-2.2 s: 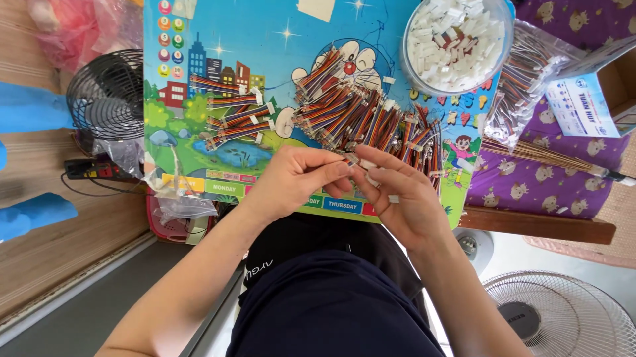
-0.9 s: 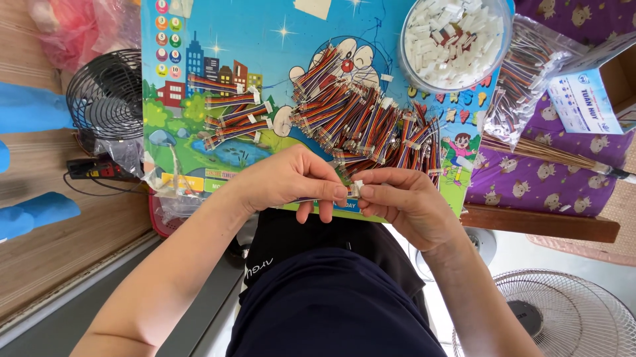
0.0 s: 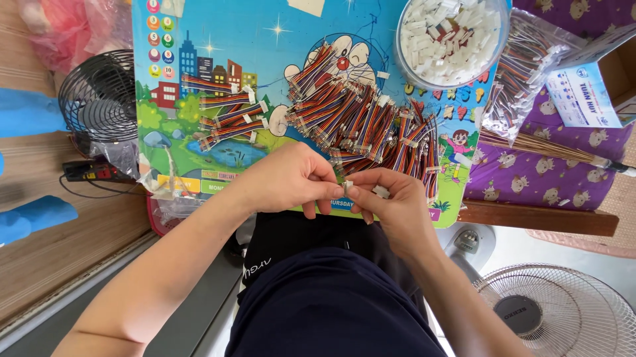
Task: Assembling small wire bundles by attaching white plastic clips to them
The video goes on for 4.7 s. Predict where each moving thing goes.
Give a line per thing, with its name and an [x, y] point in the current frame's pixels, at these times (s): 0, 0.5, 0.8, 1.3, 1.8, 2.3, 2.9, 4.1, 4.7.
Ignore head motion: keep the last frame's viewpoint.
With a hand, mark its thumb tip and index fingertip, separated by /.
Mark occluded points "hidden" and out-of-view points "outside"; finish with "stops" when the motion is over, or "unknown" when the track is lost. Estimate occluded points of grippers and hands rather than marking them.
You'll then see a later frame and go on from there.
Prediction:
multicolored wire bundle: [323, 188] [322, 184] [316, 186] [313, 184] [235, 130] stops
multicolored wire bundle: hidden hidden hidden hidden hidden hidden [368, 172] [344, 205] [344, 172]
white plastic clip: [348, 186] [346, 182] [341, 184] [334, 181] [265, 128] stops
left hand: [338, 195]/[341, 204] [329, 186]/[335, 198] [325, 188]/[334, 198] [325, 185]/[323, 202] [338, 160]/[330, 160] [344, 165]/[339, 152] [376, 171]/[369, 173] [374, 192]/[374, 200] [357, 168]/[361, 174]
right hand: [347, 191]/[349, 178] [345, 187]/[348, 175] [340, 187]/[343, 175] [334, 184]/[333, 177] [348, 181]/[333, 188] [357, 170]/[340, 178] [381, 167]/[366, 179] [363, 162]/[353, 156] [386, 168]/[364, 140]

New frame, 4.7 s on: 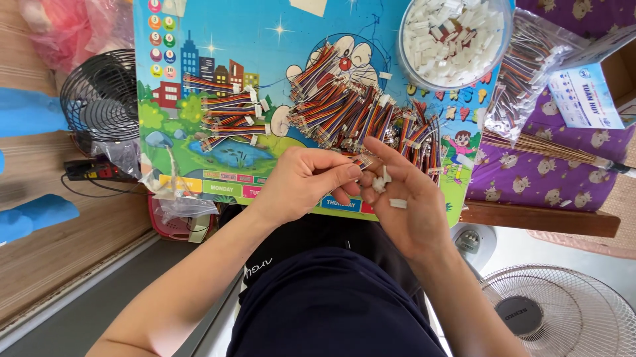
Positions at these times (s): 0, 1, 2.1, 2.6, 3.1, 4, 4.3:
multicolored wire bundle: [346, 175] [319, 195] [334, 200] [328, 208] [327, 206] [329, 199] [324, 197]
left hand: [359, 171]/[362, 176] [342, 192]/[347, 195] [356, 210]/[357, 214] [348, 211]/[349, 216] [346, 209]/[347, 213] [339, 203]/[346, 212] [333, 202]/[339, 210]
right hand: [387, 171]/[366, 143] [359, 204]/[351, 182] [358, 207]/[348, 191] [369, 201]/[359, 190] [366, 203]/[357, 192] [352, 199]/[352, 189] [345, 201]/[347, 192]

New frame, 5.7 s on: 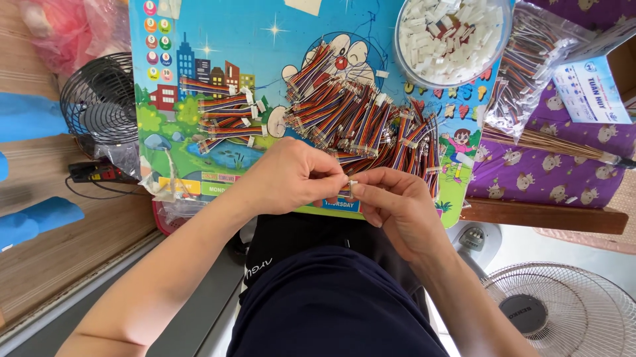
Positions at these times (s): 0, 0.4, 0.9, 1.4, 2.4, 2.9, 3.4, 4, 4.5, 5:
multicolored wire bundle: [331, 189] [329, 190] [333, 188] [330, 190] [217, 124] stops
multicolored wire bundle: hidden hidden hidden hidden hidden [362, 165] [367, 148] [343, 172] [332, 189] [329, 193]
white plastic clip: [353, 186] [353, 186] [355, 183] [351, 188] [239, 118] stops
left hand: [343, 182]/[336, 195] [341, 179]/[341, 194] [345, 183]/[349, 198] [335, 192]/[330, 209] [344, 148]/[341, 138] [374, 169]/[368, 160] [363, 174]/[366, 160] [354, 154]/[367, 152] [354, 175]/[358, 180] [345, 200]/[351, 205]
right hand: [353, 190]/[351, 181] [355, 190]/[352, 181] [356, 186]/[356, 177] [348, 190]/[350, 181] [376, 167]/[366, 170] [377, 153]/[366, 162] [356, 181]/[344, 184] [351, 209]/[339, 210] [385, 171]/[364, 146] [372, 187]/[360, 178]

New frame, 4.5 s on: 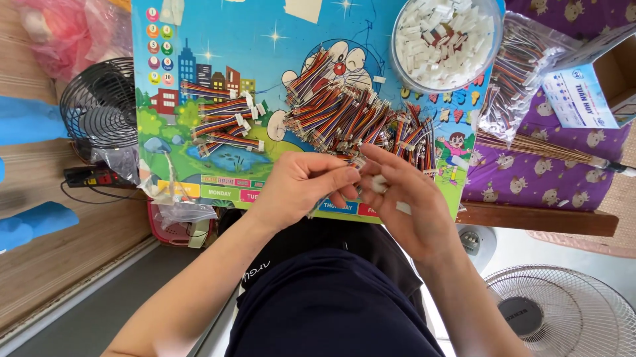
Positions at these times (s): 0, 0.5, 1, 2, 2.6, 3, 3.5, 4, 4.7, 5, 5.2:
multicolored wire bundle: [334, 188] [331, 192] [332, 202] [335, 202] [334, 202] [333, 200] [332, 190] [334, 188] [318, 184] [220, 100] [216, 109]
white plastic clip: hidden [363, 183] [361, 197] [360, 201] [359, 201] [361, 201] [352, 189] [355, 187] [338, 185] [247, 95] [236, 95]
left hand: [356, 175]/[359, 180] [347, 199]/[353, 204] [347, 208]/[346, 214] [343, 208]/[350, 210] [345, 205]/[350, 211] [346, 202]/[345, 214] [345, 196]/[341, 212] [336, 192]/[339, 210] [330, 189]/[317, 202] [253, 119]/[254, 98] [311, 129]/[307, 118]
right hand: [385, 171]/[364, 148] [373, 188]/[361, 179] [370, 194]/[358, 191] [366, 204]/[361, 194] [360, 205]/[357, 193] [367, 206]/[362, 196] [349, 193]/[350, 184] [353, 191]/[355, 181] [337, 191]/[338, 182] [356, 174]/[349, 173] [336, 166]/[330, 166]

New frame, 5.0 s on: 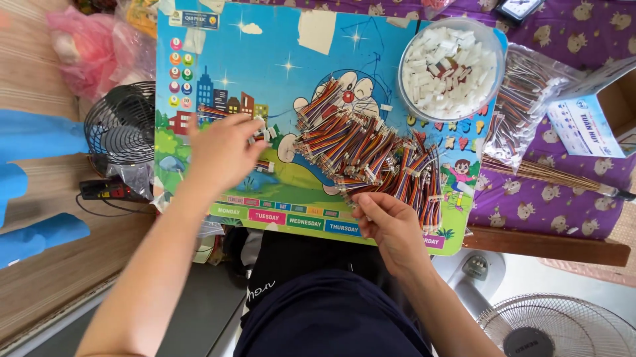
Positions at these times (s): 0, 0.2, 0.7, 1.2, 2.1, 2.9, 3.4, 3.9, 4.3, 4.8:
multicolored wire bundle: hidden hidden [340, 178] [359, 187] [354, 229] [348, 238] [344, 242] [344, 209] [336, 224] [343, 229]
white plastic clip: hidden hidden hidden hidden hidden hidden hidden [377, 204] [360, 211] [367, 224]
left hand: [264, 143]/[266, 123] [319, 153]/[315, 142] [344, 197]/[348, 195] [368, 205]/[375, 198] [368, 223]/[367, 234] [374, 231]/[374, 241] [373, 232]/[373, 238] [361, 205]/[366, 202] [354, 219]/[361, 222] [361, 235]/[368, 238]
right hand: [362, 198]/[355, 197] [343, 190]/[336, 190] [337, 201]/[330, 204] [357, 219]/[355, 233] [372, 197]/[362, 192] [370, 208]/[370, 202] [368, 207]/[358, 204] [382, 212]/[368, 187] [363, 221]/[359, 203] [366, 229]/[363, 197]

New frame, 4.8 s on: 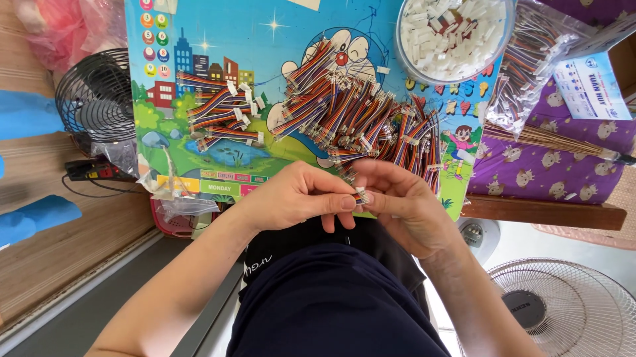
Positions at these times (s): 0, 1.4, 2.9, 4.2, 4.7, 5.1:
multicolored wire bundle: [336, 200] [332, 198] [196, 91] [178, 93] stops
multicolored wire bundle: hidden hidden hidden [309, 164] [326, 174] [326, 192]
white plastic clip: [362, 194] [357, 195] [218, 88] [200, 83] stops
left hand: [355, 207]/[362, 209] [341, 202]/[346, 207] [214, 107]/[224, 110] [316, 144]/[329, 146] [342, 172]/[346, 177] [341, 197]/[347, 202]
right hand: [361, 200]/[358, 166] [363, 200]/[360, 188] [373, 160]/[355, 174] [315, 196]/[308, 191] [359, 159]/[349, 139] [352, 189]/[348, 175]

